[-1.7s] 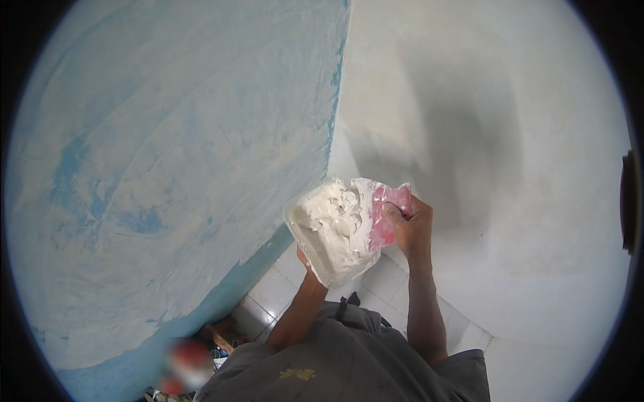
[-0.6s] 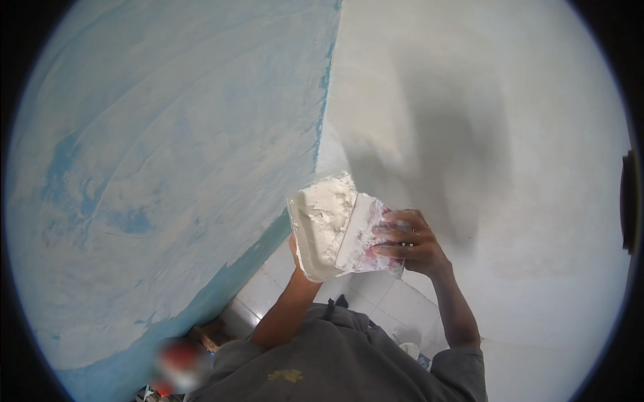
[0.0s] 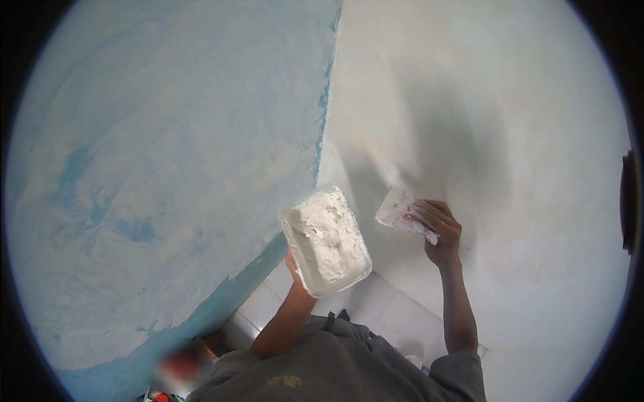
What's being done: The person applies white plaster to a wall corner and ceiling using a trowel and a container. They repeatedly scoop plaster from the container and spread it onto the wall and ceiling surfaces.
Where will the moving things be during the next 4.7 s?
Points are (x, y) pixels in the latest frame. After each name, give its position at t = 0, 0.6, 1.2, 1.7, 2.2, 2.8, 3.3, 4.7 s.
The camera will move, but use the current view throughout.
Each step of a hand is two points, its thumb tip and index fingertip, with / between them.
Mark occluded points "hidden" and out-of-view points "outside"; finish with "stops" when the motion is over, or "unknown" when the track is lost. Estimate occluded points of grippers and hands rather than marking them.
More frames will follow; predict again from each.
clear plastic plaster container: (327, 241) (325, 235) (326, 238) (328, 238) (326, 250) (337, 250) (339, 239) (349, 253)
pink plastic scraper: (404, 214) (361, 218) (343, 228) (344, 226) (349, 233) (352, 234) (346, 235) (367, 241)
left hand: (287, 240)/(320, 219) (285, 234)/(318, 211) (301, 228)/(327, 215) (293, 231)/(327, 215) (300, 268)/(324, 221) (309, 247)/(335, 224) (313, 230)/(342, 218) (317, 249)/(344, 230)
right hand: (412, 221)/(410, 210) (363, 222)/(366, 212) (343, 231)/(347, 216) (344, 229)/(351, 220) (350, 246)/(351, 229) (356, 243)/(359, 232) (352, 246)/(353, 234) (365, 249)/(368, 239)

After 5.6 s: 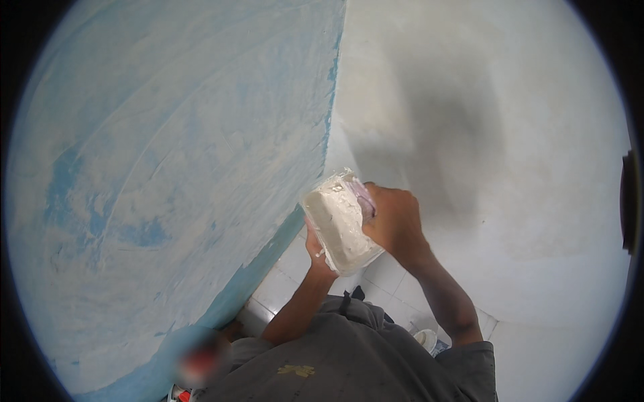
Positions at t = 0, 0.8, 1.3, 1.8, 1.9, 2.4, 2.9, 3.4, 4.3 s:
clear plastic plaster container: (341, 222) (326, 224) (331, 230) (315, 222) (315, 221) (316, 217) (319, 220) (324, 223) (334, 229)
pink plastic scraper: (362, 202) (333, 215) (335, 213) (321, 201) (322, 198) (338, 196) (326, 209) (334, 217) (341, 198)
left hand: (306, 215)/(337, 196) (296, 222)/(325, 199) (298, 219)/(331, 202) (288, 214)/(317, 197) (287, 213)/(314, 196) (286, 209)/(312, 191) (286, 215)/(315, 196) (294, 219)/(323, 205) (303, 224)/(325, 206)
right hand: (365, 211)/(368, 201) (341, 228)/(343, 214) (335, 221)/(337, 211) (326, 209)/(326, 200) (326, 206)/(327, 198) (337, 205)/(337, 195) (327, 216)/(323, 199) (334, 222)/(340, 221) (339, 210)/(351, 202)

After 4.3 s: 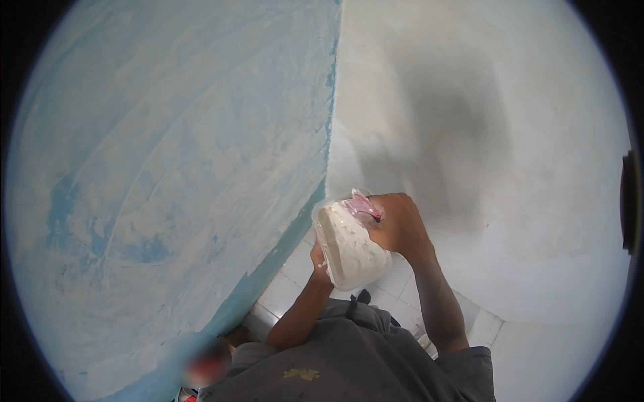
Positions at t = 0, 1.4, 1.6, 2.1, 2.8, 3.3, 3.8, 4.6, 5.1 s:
clear plastic plaster container: (351, 240) (338, 228) (329, 225) (327, 226) (326, 215) (327, 221) (323, 223) (313, 205) (316, 221)
pink plastic scraper: (361, 210) (374, 214) (376, 216) (376, 213) (382, 182) (394, 192) (364, 226) (378, 178) (342, 201)
left hand: (320, 235)/(342, 217) (302, 228)/(332, 207) (297, 230)/(325, 206) (295, 234)/(323, 209) (296, 222)/(320, 201) (298, 228)/(320, 210) (305, 223)/(329, 205) (271, 209)/(300, 183) (282, 225)/(306, 199)
right hand: (360, 222)/(371, 214) (374, 208)/(378, 210) (379, 208)/(380, 212) (381, 205)/(380, 205) (385, 174)/(385, 176) (397, 196)/(393, 187) (377, 244)/(370, 234) (383, 189)/(384, 176) (340, 206)/(342, 201)

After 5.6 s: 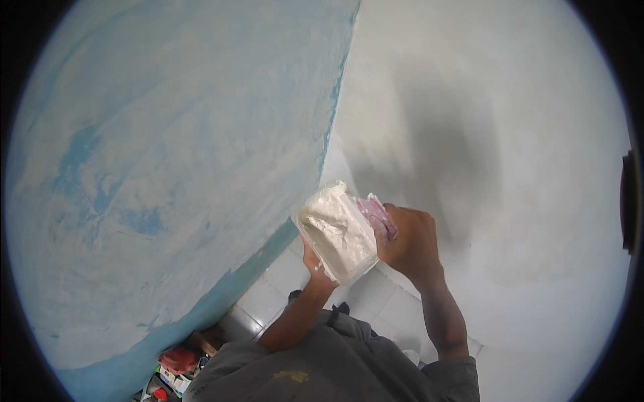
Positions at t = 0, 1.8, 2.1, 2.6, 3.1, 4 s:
clear plastic plaster container: (335, 233) (345, 244) (345, 243) (345, 247) stops
pink plastic scraper: (375, 220) (358, 230) (356, 230) (369, 228) (368, 228) (364, 237)
left hand: (314, 244)/(333, 207) (317, 235)/(340, 221) (318, 235)/(340, 220) (317, 237)/(338, 225) (320, 240)/(345, 226) (323, 250)/(339, 230)
right hand: (373, 221)/(383, 222) (364, 232)/(366, 221) (361, 237)/(361, 225) (365, 236)/(368, 223) (367, 235)/(365, 219) (363, 242)/(369, 236)

